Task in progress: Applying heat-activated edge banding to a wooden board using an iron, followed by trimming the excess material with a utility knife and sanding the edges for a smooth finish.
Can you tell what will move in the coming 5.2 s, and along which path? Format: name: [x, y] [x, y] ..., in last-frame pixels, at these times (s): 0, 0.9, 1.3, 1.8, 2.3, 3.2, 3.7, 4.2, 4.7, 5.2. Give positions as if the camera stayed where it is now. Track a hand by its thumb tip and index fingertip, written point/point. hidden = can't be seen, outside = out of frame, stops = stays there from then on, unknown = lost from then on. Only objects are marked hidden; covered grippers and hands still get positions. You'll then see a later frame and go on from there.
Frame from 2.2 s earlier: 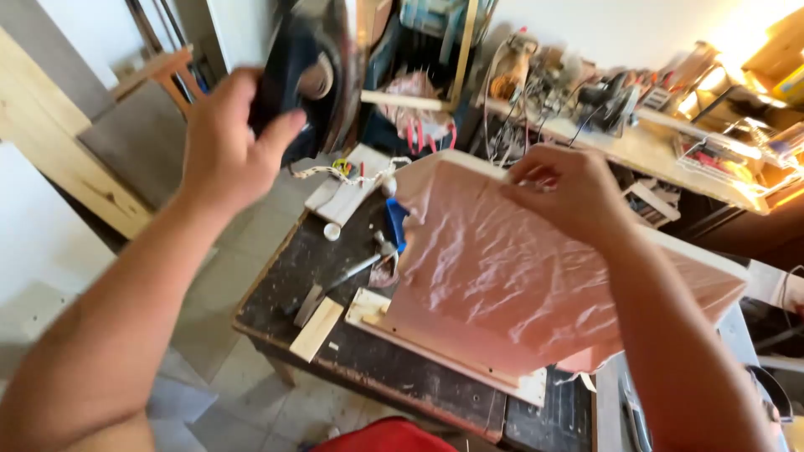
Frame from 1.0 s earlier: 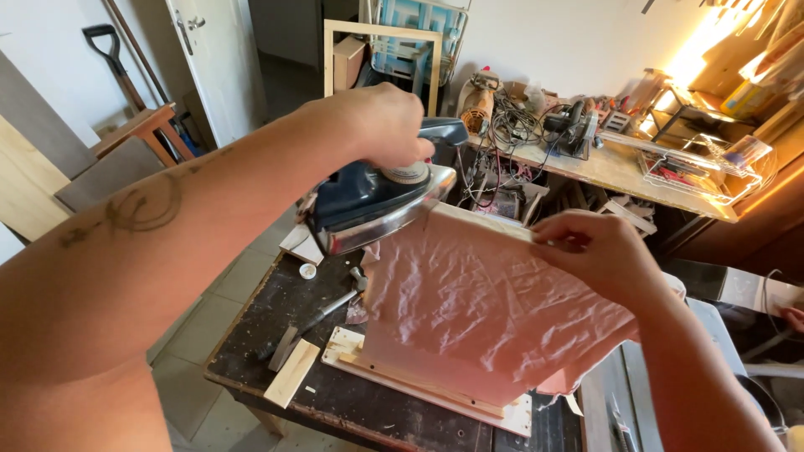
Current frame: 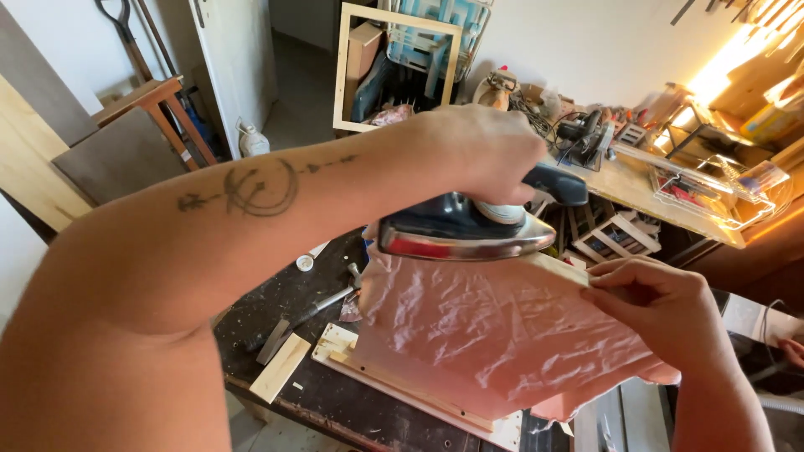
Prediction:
dark blue clothes iron: [467, 221] [520, 250] [413, 209] [493, 243] [582, 281] [581, 296] [624, 308] [569, 289] [668, 321] [529, 250]
pale pink cloth: [496, 320] [495, 331] [483, 320] [494, 327] [500, 337] [499, 346] [508, 354] [506, 345] [507, 339] [486, 314]
left hand: [532, 202]/[501, 180] [545, 211]/[548, 208] [440, 174]/[437, 161] [526, 212]/[522, 193] [615, 234]/[608, 227] [599, 257]/[596, 230] [640, 250]/[639, 262] [597, 248]/[582, 236] [691, 263]/[702, 269] [554, 203]/[547, 199]
right hand: [588, 299]/[595, 290] [629, 326]/[638, 321] [633, 332]/[643, 327] [660, 343]/[673, 343] [609, 359]/[629, 330] [581, 348]/[579, 361] [596, 357]/[599, 340] [621, 375]/[604, 335] [596, 340]/[593, 323] [579, 340]/[586, 351]

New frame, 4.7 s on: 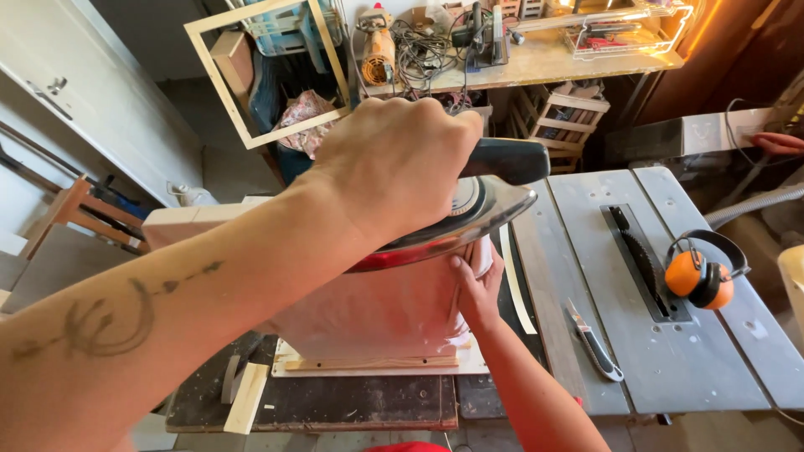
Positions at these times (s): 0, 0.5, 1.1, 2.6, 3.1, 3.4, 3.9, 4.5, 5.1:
dark blue clothes iron: [440, 220] [288, 215] [398, 210] [188, 209] [181, 208] [219, 209] [299, 204] [389, 204] [383, 212]
pale pink cloth: [371, 295] [355, 278] [363, 292] [391, 259] [380, 266] [375, 272] [362, 279] [362, 288] [357, 295]
left hand: [424, 153]/[450, 150] [277, 159]/[281, 156] [404, 167]/[403, 150] [171, 161]/[185, 146] [177, 164]/[187, 141] [212, 164]/[219, 146] [298, 155]/[306, 140] [399, 152]/[391, 131] [401, 167]/[390, 151]
right hand: [453, 255]/[454, 238] [454, 259]/[464, 266] [457, 255]/[483, 207] [495, 247]/[535, 207] [487, 249]/[528, 204] [477, 250]/[526, 204] [481, 252]/[480, 238] [488, 242]/[487, 235] [424, 296]/[435, 296]

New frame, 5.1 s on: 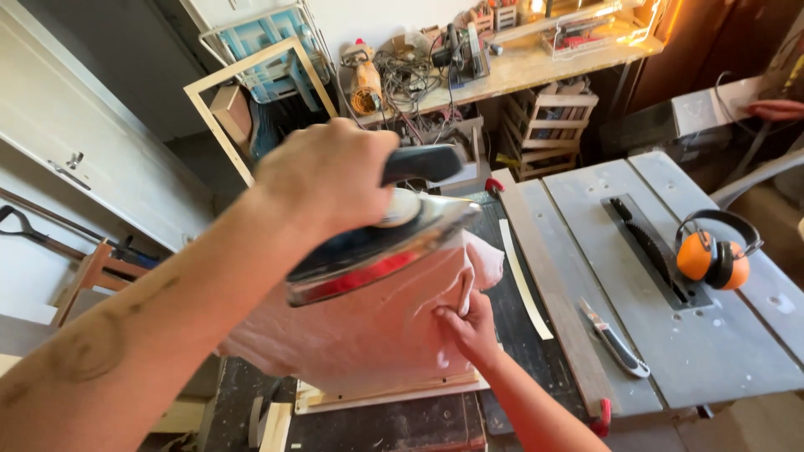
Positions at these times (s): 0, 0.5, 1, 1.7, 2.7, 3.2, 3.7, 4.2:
dark blue clothes iron: [379, 239] [385, 243] [396, 249] [370, 244] [368, 256] [380, 247] [310, 234] [196, 256]
pale pink cloth: [371, 320] [372, 327] [372, 331] [370, 326] [370, 332] [366, 333] [392, 299] [393, 291]
left hand: [391, 194]/[379, 181] [394, 198]/[380, 184] [385, 195]/[385, 188] [366, 192]/[355, 184] [363, 207]/[353, 198] [358, 196]/[367, 195] [278, 189]/[292, 187] [171, 221]/[179, 208]
right hand: [436, 313]/[447, 312] [434, 312]/[436, 311] [440, 308]/[460, 321] [446, 310]/[458, 320] [444, 308]/[454, 316] [446, 307]/[462, 317] [471, 297]/[468, 305] [481, 291]/[489, 310]

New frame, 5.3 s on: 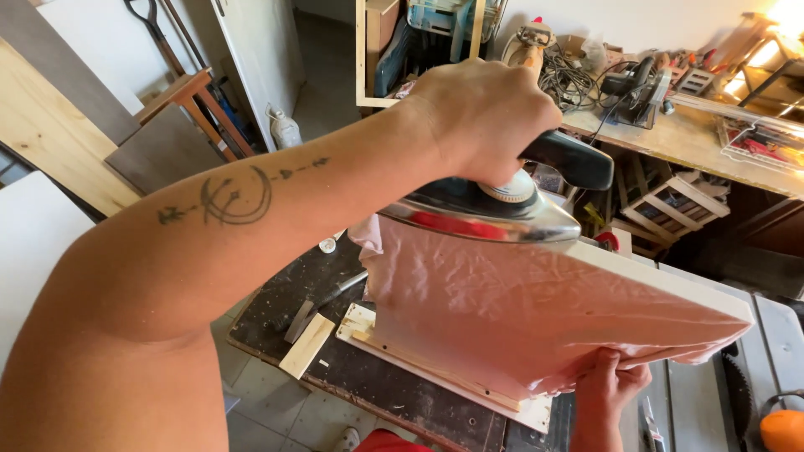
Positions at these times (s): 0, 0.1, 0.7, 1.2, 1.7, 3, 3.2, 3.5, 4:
dark blue clothes iron: [484, 203] [469, 198] [397, 169] [535, 227] [679, 274] [396, 177] [461, 202] [578, 245] [698, 294]
pale pink cloth: [521, 304] [522, 302] [506, 297] [486, 300] [484, 302] [482, 286] [484, 290] [476, 304] [483, 315]
left hand: [496, 142]/[513, 140] [498, 155]/[505, 132] [420, 128]/[418, 111] [564, 179]/[567, 165] [720, 226]/[723, 215] [419, 137]/[426, 115] [486, 160]/[488, 145] [610, 198]/[609, 183] [747, 254]/[741, 226]
right hand: [608, 354]/[593, 361] [611, 353]/[598, 366] [611, 356]/[600, 370] [587, 352]/[586, 364] [569, 343]/[574, 326] [589, 345]/[580, 341] [584, 347]/[575, 342] [571, 348]/[571, 355] [565, 348]/[576, 371]

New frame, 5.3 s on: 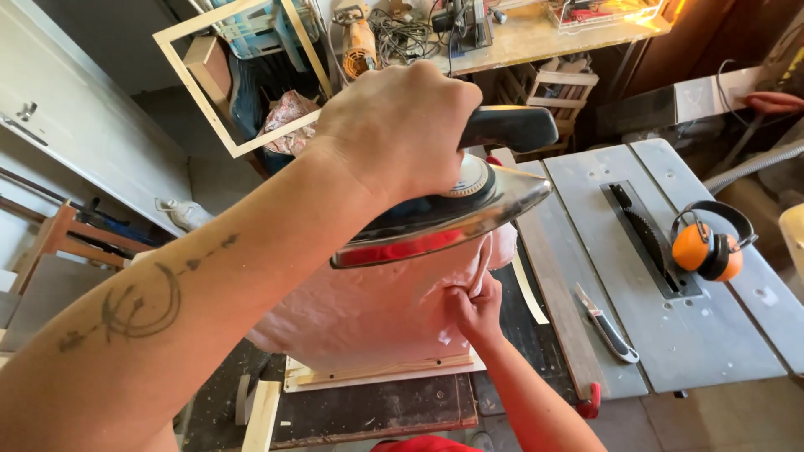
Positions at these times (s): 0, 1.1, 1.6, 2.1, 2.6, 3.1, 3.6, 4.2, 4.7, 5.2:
dark blue clothes iron: [442, 207] [187, 254] [161, 259] [241, 242] [127, 249] [183, 238] [381, 210] [278, 240] [137, 254] [126, 321]
pale pink cloth: [371, 301] [413, 273] [417, 268] [415, 271] [421, 261] [390, 271] [374, 292] [396, 285] [415, 260] [409, 234]
left hand: [448, 155]/[446, 132] [224, 172]/[248, 158] [193, 168]/[217, 171] [273, 160]/[300, 152] [173, 172]/[181, 159] [245, 176]/[254, 150] [413, 147]/[422, 134] [298, 156]/[317, 157] [168, 183]/[158, 148] unknown
right hand: [458, 288]/[475, 303] [497, 277]/[484, 296] [499, 272]/[492, 293] [492, 272]/[485, 296] [506, 268]/[502, 283] [491, 282]/[490, 298] [463, 290]/[463, 298] [477, 287]/[477, 302] [507, 262]/[503, 275] [497, 250]/[514, 243]

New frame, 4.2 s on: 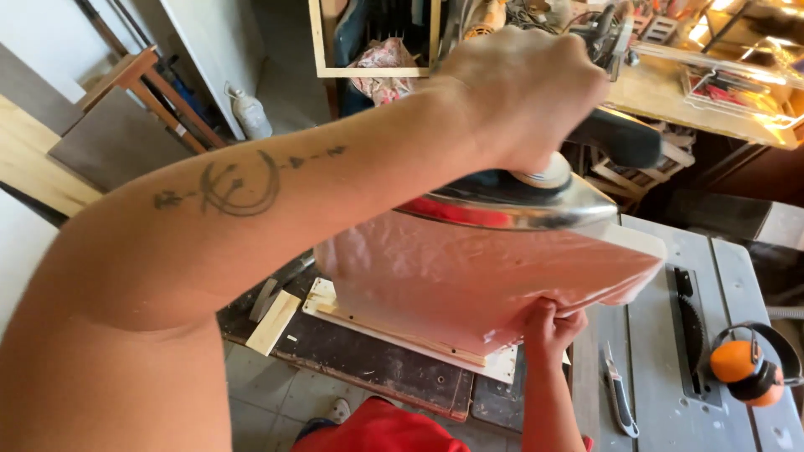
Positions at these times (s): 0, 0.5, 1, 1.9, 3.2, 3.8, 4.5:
dark blue clothes iron: [513, 191] [338, 139] [259, 191] [186, 240] [207, 257] stops
pale pink cloth: [471, 270] [489, 254] [496, 228] [529, 244] [490, 253] [498, 218] [490, 206]
left hand: [523, 116]/[538, 126] [377, 84]/[384, 46] unknown
right hand: [551, 307]/[546, 321] [582, 297]/[575, 307] [593, 283]/[604, 284] [608, 327]/[618, 306] outside/[778, 358] outside/[801, 176] [778, 106]/[771, 91]

